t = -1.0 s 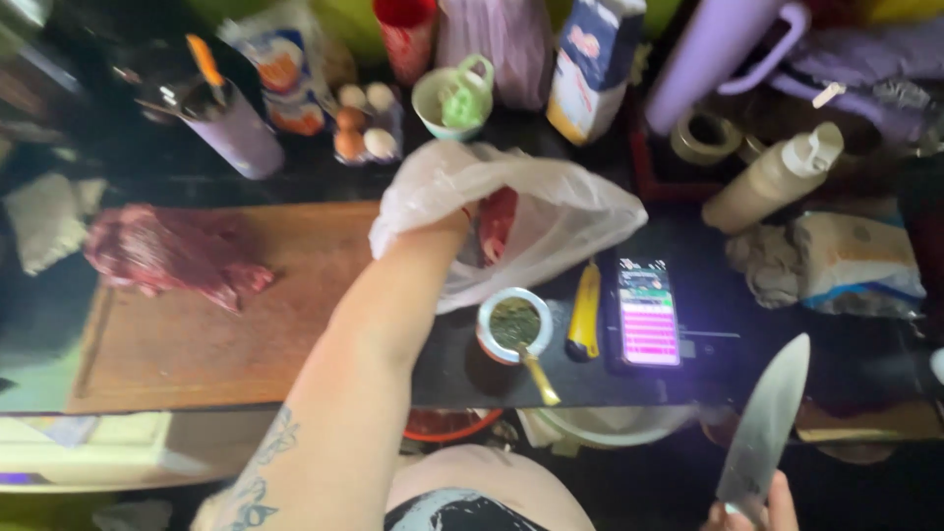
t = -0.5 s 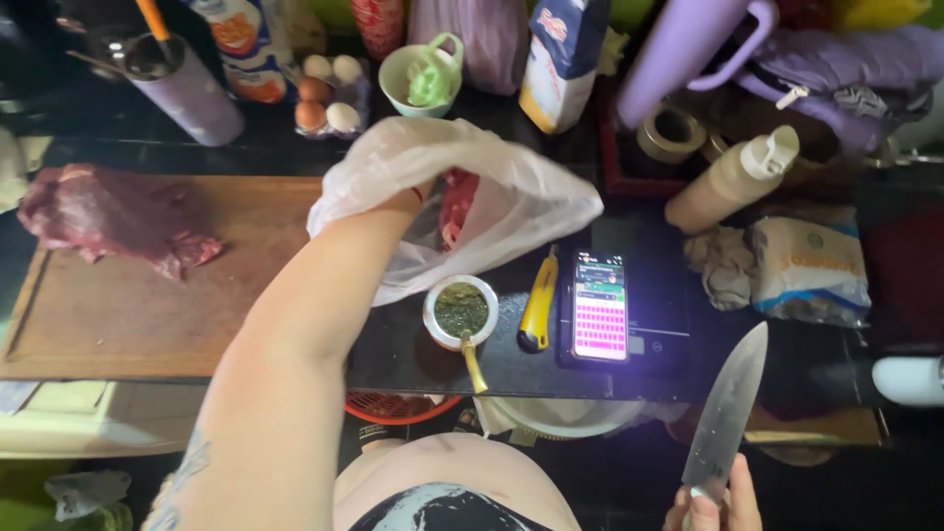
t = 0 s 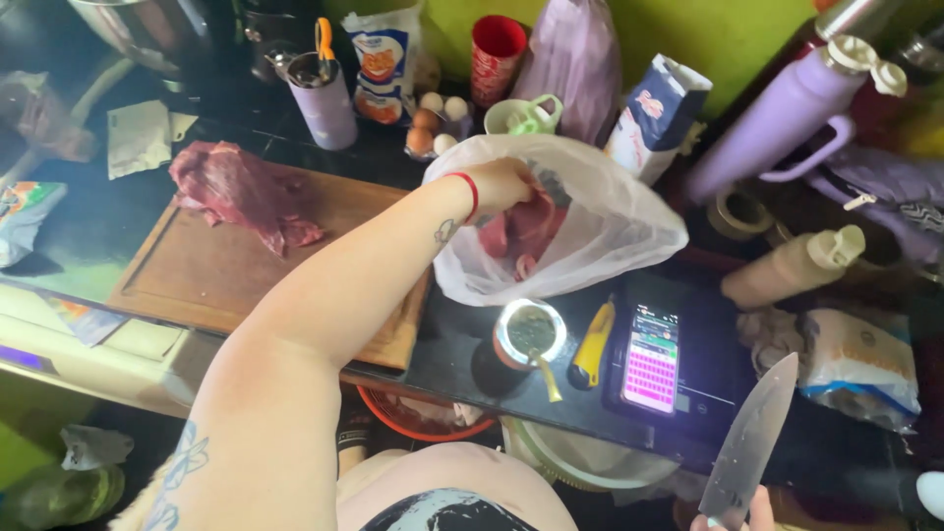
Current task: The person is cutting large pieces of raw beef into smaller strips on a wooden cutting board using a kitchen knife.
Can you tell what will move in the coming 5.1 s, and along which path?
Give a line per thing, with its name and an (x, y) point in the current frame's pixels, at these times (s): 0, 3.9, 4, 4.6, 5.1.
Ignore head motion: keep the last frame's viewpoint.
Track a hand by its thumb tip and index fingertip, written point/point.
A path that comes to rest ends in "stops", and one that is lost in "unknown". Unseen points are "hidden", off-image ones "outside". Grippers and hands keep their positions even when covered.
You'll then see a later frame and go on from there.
kitchen knife: (749, 442) hidden hidden (471, 333) (379, 297)
oval raw beef slice: (528, 229) (151, 247) (138, 240) (318, 301) (340, 308)
left hand: (545, 197)/(542, 197) (108, 203)/(110, 190) (108, 191)/(113, 179) (323, 246)/(342, 254) (339, 275)/(344, 278)

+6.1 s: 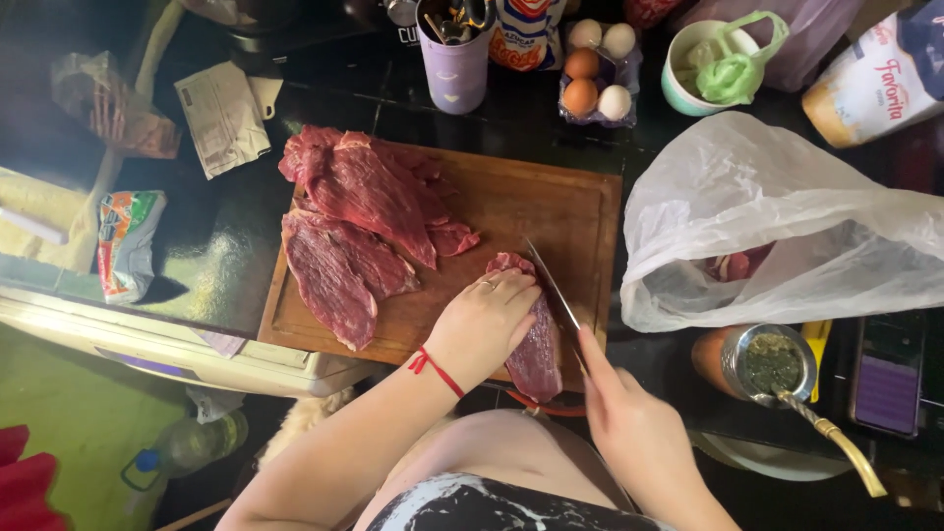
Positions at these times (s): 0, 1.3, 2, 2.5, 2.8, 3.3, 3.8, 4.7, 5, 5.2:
kitchen knife: (555, 292) (650, 363) (624, 358) (547, 338) (541, 333) (547, 334) (593, 340) (557, 347) (552, 335) (543, 315)
oval raw beef slice: (533, 339) (573, 363) (508, 327) (487, 302) (483, 296) stops
left hand: (534, 317)/(537, 294) (585, 317)/(604, 317) (475, 263)/(489, 246) (540, 380)/(544, 361) (540, 375)/(541, 364) (539, 368)/(540, 358) (517, 347)/(524, 348) (539, 364)/(550, 359) stops
right hand: (587, 388)/(583, 328) (681, 461)/(686, 398) (649, 462)/(653, 399) (586, 446)/(581, 388) (578, 438)/(572, 383) (593, 443)/(581, 386) (621, 423)/(621, 367) (594, 450)/(591, 394) (585, 439)/(584, 387) (578, 420)/(574, 369)

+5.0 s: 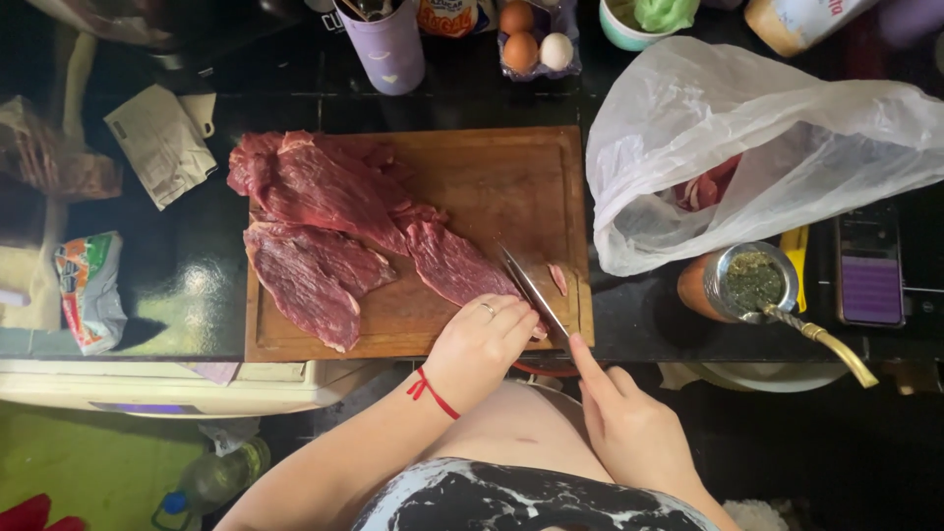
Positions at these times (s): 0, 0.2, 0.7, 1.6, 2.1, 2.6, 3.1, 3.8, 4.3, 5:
kitchen knife: (535, 295) (523, 278) (562, 268) (605, 284) (562, 303) (542, 312) (526, 269) (567, 309) (538, 293) (532, 249)
oval raw beef slice: (456, 267) (456, 268) (440, 254) (506, 299) (471, 255) (467, 251) (466, 250) (470, 249) (465, 243) (461, 240)
left hand: (525, 324)/(533, 317) (523, 324)/(533, 317) (488, 288)/(505, 284) (507, 257)/(535, 251) (531, 322)/(530, 325) (514, 316)/(526, 317) (518, 319)/(531, 310) (527, 331)/(521, 325) (510, 295)/(518, 285) (509, 305)/(529, 282)
right hand: (585, 390)/(574, 339) (575, 373)/(562, 324) (605, 343)/(597, 289) (644, 375)/(642, 312) (607, 396)/(595, 338) (579, 407)/(572, 349) (552, 368)/(551, 315) (593, 410)/(595, 347) (565, 393)/(566, 332) (555, 353)/(555, 294)

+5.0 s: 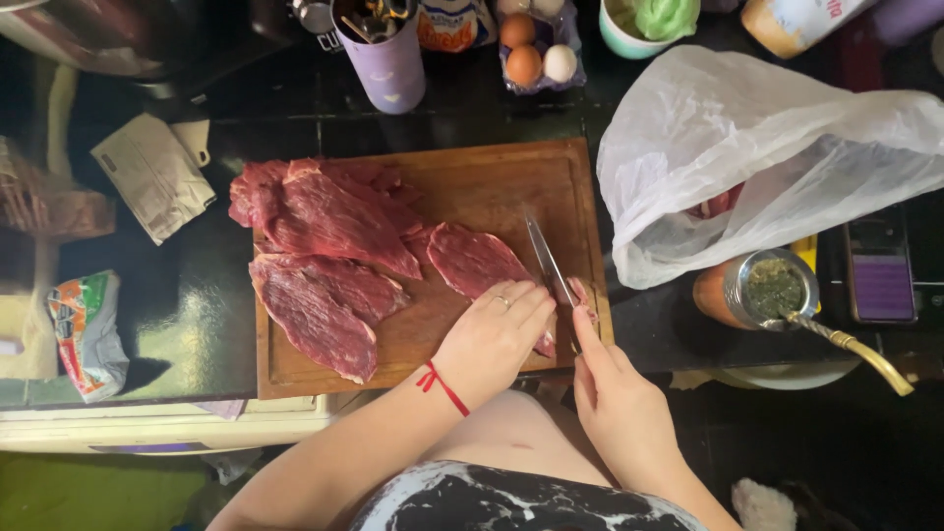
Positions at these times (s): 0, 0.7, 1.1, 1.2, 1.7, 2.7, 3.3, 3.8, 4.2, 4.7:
kitchen knife: (550, 268) (581, 330) (604, 299) (615, 304) (646, 321) (611, 321) (546, 293) (522, 265) (590, 322) (599, 319)
oval raw beef slice: (479, 264) (482, 267) (502, 284) (504, 287) (516, 308) (499, 288) (482, 274) (475, 269) (484, 275) (493, 285)
left hand: (532, 328)/(552, 303) (547, 331)/(545, 330) (464, 266)/(450, 222) (461, 263)/(454, 243) (484, 281)/(488, 266) (532, 359)/(532, 359) (541, 331)/(547, 311) (538, 332)/(545, 309) (549, 362)/(544, 314) (521, 339)/(528, 333)
right hand: (581, 373)/(578, 314) (625, 425)/(615, 358) (640, 395)/(637, 332) (651, 404)/(649, 340) (686, 422)/(682, 361) (661, 418)/(644, 353) (620, 385)/(594, 332) (586, 352)/(565, 303) (644, 404)/(625, 345) (648, 394)/(634, 343)

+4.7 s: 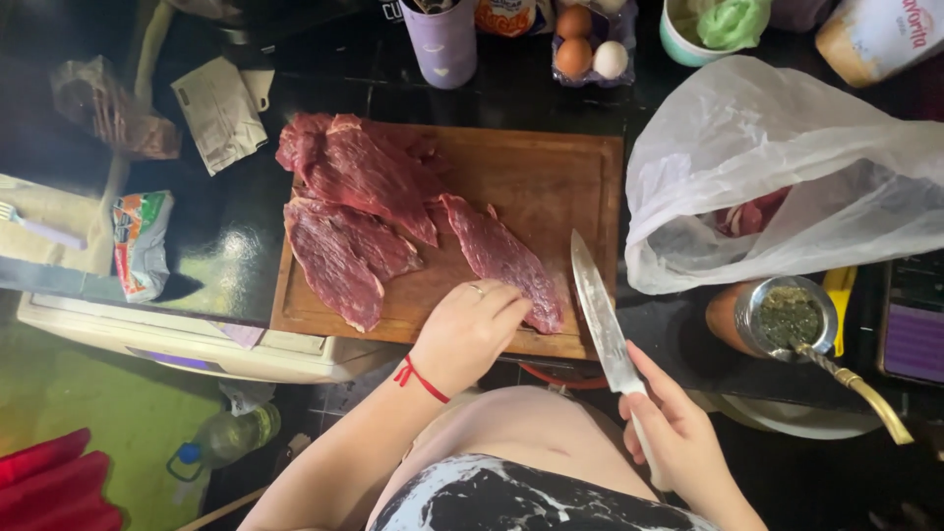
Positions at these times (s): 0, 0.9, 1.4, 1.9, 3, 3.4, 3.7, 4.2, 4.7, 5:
kitchen knife: (602, 314) (621, 314) (616, 307) (598, 301) (695, 325) (647, 305) (626, 308) (635, 317) (637, 325) (638, 326)
oval raw beef slice: (501, 260) (483, 233) (510, 316) (418, 184) (380, 169) stops
fat-edged raw beef slice: (333, 265) (333, 265) (333, 265) (333, 265) (333, 265) (336, 269) (331, 269) (319, 283) (328, 288) (340, 290)
left hand: (516, 313)/(525, 310) (514, 263)/(527, 260) (472, 331)/(486, 325) (360, 165)/(365, 151) (354, 196)/(362, 182) (307, 229)/(296, 215) (297, 220)/(294, 216) (276, 239)/(279, 236) (309, 255)/(311, 208) (315, 261)/(317, 248)
right hand: (635, 396)/(632, 345) (653, 412)/(658, 358) (648, 405)/(652, 350) (633, 397)/(635, 343) (697, 429)/(728, 369) (670, 398)/(682, 345) (661, 409)/(664, 350) (668, 418)/(674, 359) (674, 423)/(679, 365) (677, 428)/(681, 369)

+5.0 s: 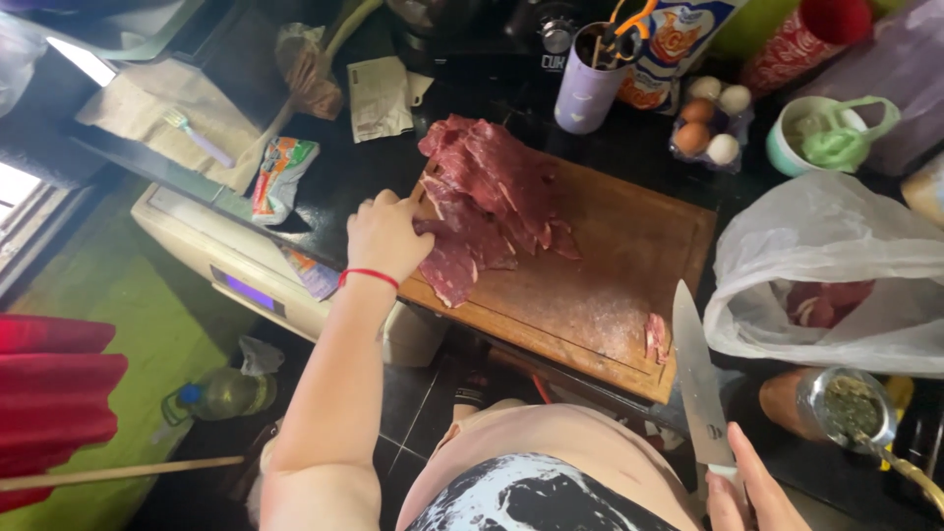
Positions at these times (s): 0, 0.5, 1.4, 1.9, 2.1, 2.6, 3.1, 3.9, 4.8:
kitchen knife: (699, 376) (707, 388) (616, 334) (613, 318) (610, 285) (646, 339) (681, 359) (650, 355) (591, 350)
fat-edged raw beef slice: (447, 263) (599, 304) (600, 258) (589, 254) (585, 252) (600, 251) (614, 244) (605, 297) (592, 286)
left hand: (425, 235)/(426, 226) (569, 298)/(557, 287) (598, 350)/(605, 328) (592, 357)/(604, 331) (587, 358)/(601, 331) (604, 345)/(603, 326) (593, 317)/(599, 322) (576, 367)/(583, 380) (569, 349)/(579, 343)
right hand: (718, 480)/(733, 426) (717, 492)/(736, 444) (629, 435)/(636, 372) (613, 413)/(629, 352) (610, 385)/(623, 326) (659, 431)/(662, 370) (694, 447)/(700, 390) (673, 451)/(675, 393) (603, 472)/(614, 407)

